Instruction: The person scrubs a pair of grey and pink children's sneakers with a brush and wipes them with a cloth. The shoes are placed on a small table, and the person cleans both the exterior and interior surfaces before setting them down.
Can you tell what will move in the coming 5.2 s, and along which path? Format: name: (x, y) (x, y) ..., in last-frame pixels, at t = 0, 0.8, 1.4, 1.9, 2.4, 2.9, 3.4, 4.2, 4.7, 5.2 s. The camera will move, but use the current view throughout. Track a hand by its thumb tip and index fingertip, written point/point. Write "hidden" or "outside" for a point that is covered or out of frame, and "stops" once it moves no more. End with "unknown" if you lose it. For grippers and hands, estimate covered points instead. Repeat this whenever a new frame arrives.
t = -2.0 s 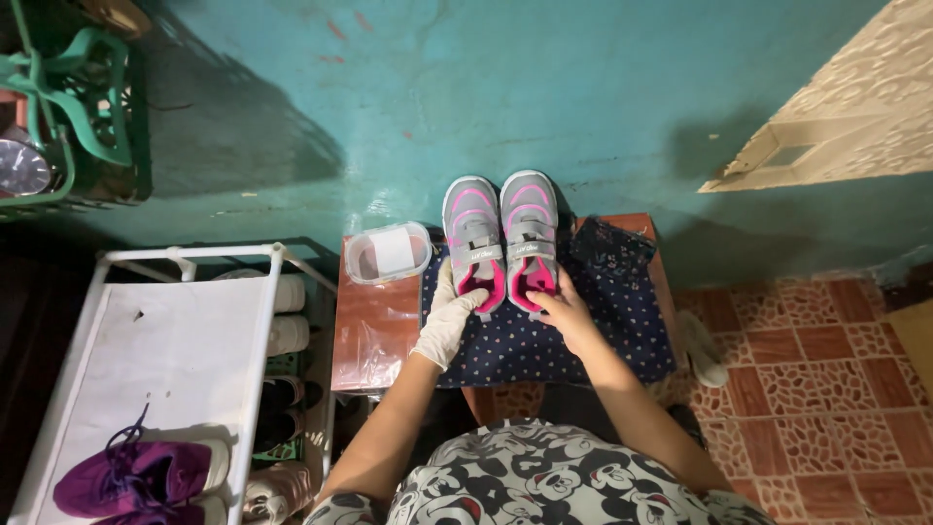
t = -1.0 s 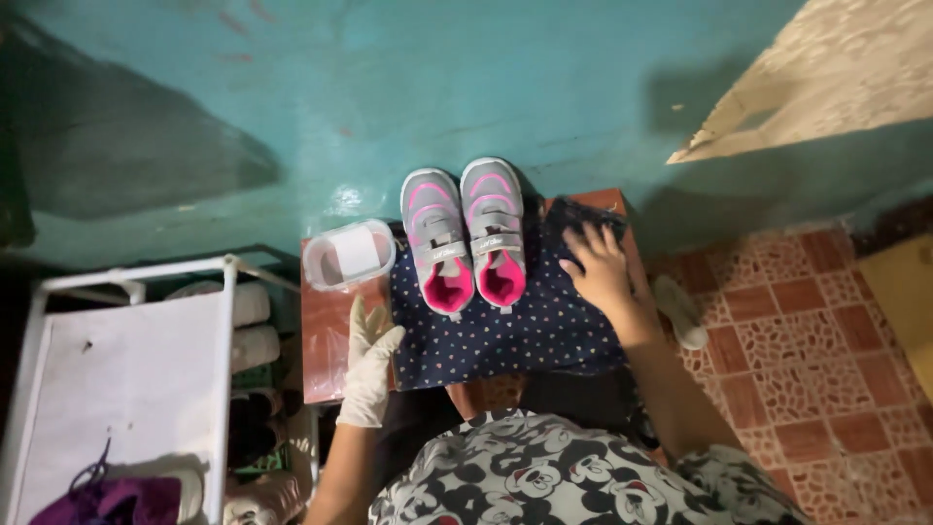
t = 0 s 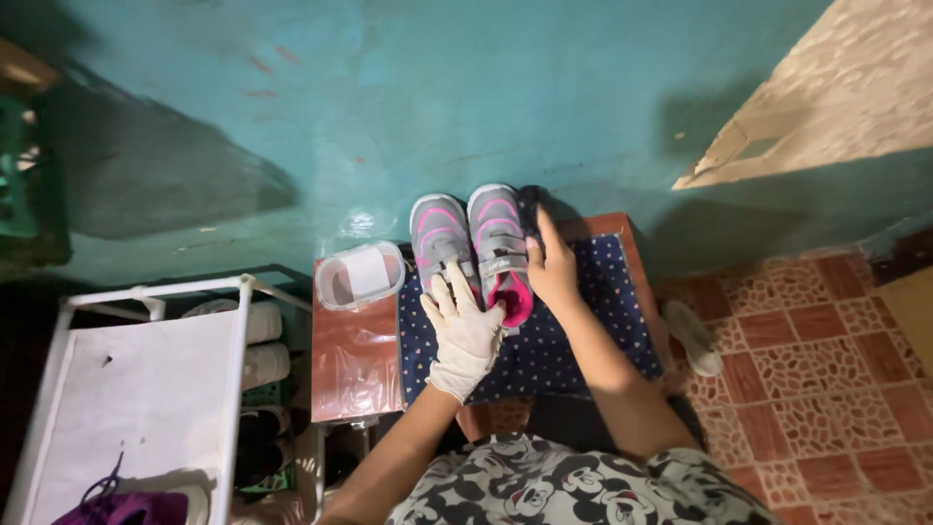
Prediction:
dark floral cloth: (534, 213) (547, 244) (593, 236) (589, 250) (589, 250) (586, 243) (494, 195) (514, 259) (539, 268) (496, 302)
left hand: (514, 307)/(466, 264) (518, 309)/(454, 262) (510, 310)/(459, 263) (450, 314)/(400, 280) (455, 354)/(405, 308) (435, 363)/(386, 311) (507, 335)/(505, 293) (518, 303)/(470, 260) (492, 332)/(479, 286) (469, 331)/(407, 280)
right hand: (529, 242)/(538, 206) (541, 283)/(530, 260) (576, 267)/(575, 248) (546, 289)/(554, 262) (546, 309)/(577, 268) (595, 250)/(590, 242) (504, 221)/(511, 195) (528, 294)/(501, 269) (556, 303)/(546, 278) (499, 317)/(487, 312)

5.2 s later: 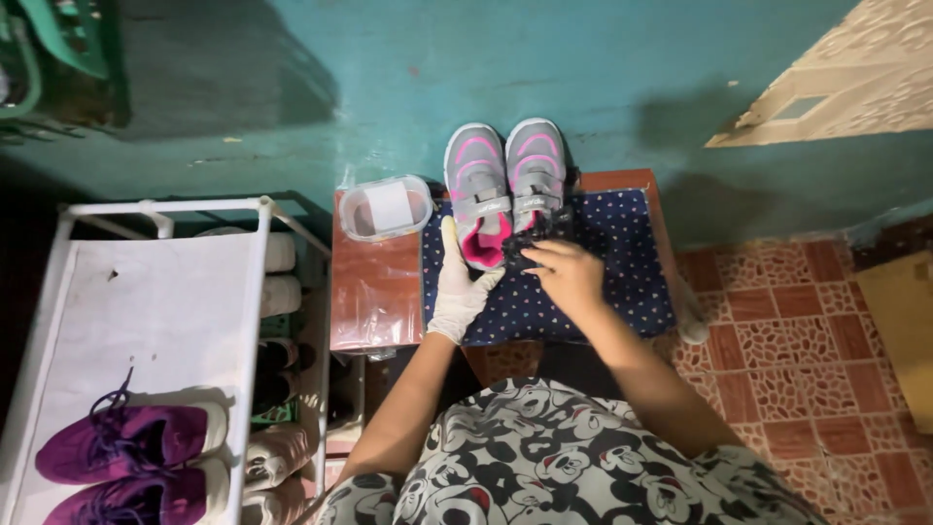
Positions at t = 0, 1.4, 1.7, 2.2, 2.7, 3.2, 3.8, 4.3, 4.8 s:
grey and pink sneaker: (536, 182) (536, 182) (536, 182) (536, 182) (536, 182) (536, 182) (536, 182) (544, 190) (586, 252)
dark floral cloth: (534, 244) (477, 255) (608, 237) (631, 197) (635, 202) (635, 202) (596, 207) (600, 271) (701, 242)
left hand: (503, 271)/(445, 214) (453, 229)/(447, 228) (502, 266)/(455, 215) (511, 261)/(459, 211) (490, 251)/(444, 207) (497, 260)/(449, 221) (523, 275)/(522, 235) (547, 260)/(547, 255) (573, 231)/(567, 230)
right hand: (534, 259)/(525, 253) (503, 281)/(489, 270) (644, 220)/(653, 208) (597, 222)/(602, 209) (569, 232)/(591, 202) (599, 223)/(622, 196) (609, 208)/(612, 180) (626, 260)/(634, 236) (719, 249)/(725, 220)

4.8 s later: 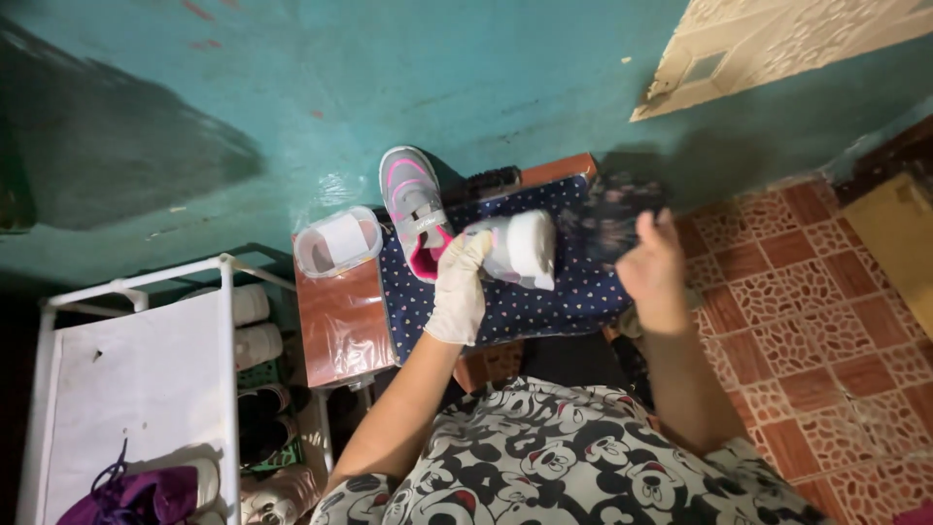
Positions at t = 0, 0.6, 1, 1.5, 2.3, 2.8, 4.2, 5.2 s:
grey and pink sneaker: (415, 210) (415, 210) (415, 210) (415, 210) (415, 210) (419, 221) (434, 278) (448, 282)
grey and pink sneaker: (510, 248) (504, 247) (497, 254) (545, 249) (523, 239) stops
dark floral cloth: (612, 216) (570, 240) (531, 239) (550, 237) (588, 235) (463, 213) (483, 227) (595, 236)
left hand: (492, 230)/(488, 231) (473, 216)/(467, 217) (469, 238)/(462, 240) (544, 295)/(540, 288) (458, 277)/(411, 247) (429, 262)/(383, 221) (425, 303)/(357, 288) (422, 309)/(411, 278)
right hand: (633, 218)/(633, 189) (576, 241)/(574, 240) (539, 240)/(534, 223) (583, 261)/(575, 251) (587, 226)/(595, 200) (456, 230)/(454, 203) (493, 231)/(485, 199) (604, 231)/(609, 212)

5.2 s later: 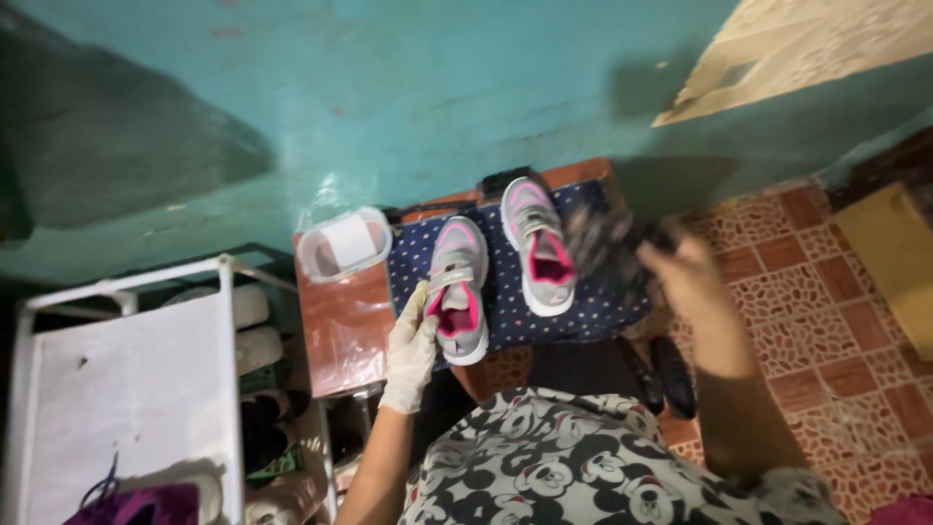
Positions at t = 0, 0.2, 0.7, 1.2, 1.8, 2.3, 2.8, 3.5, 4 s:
grey and pink sneaker: (458, 287) (458, 286) (462, 286) (467, 286) (434, 216) (429, 215) (428, 211) (425, 208) (424, 217)
grey and pink sneaker: (538, 244) (538, 244) (538, 244) (526, 253) (492, 196) (488, 200) (486, 200) (486, 194) (484, 201)
dark floral cloth: (612, 245) (652, 130) (573, 191) stops
left hand: (431, 316)/(418, 282) (439, 312)/(425, 281) (462, 308)/(437, 282) (463, 305)/(448, 282) (431, 252)/(399, 220) (429, 264)/(402, 224) (431, 264)/(399, 221) (447, 255)/(397, 235) (454, 273)/(400, 230)
right hand: (626, 242)/(630, 222) (627, 172)/(635, 142) (573, 227)/(575, 214) (551, 291)/(556, 240) (500, 259)/(519, 203) (511, 249)/(513, 193) (509, 251)/(513, 201) (492, 245)/(522, 206) (492, 264)/(510, 218)

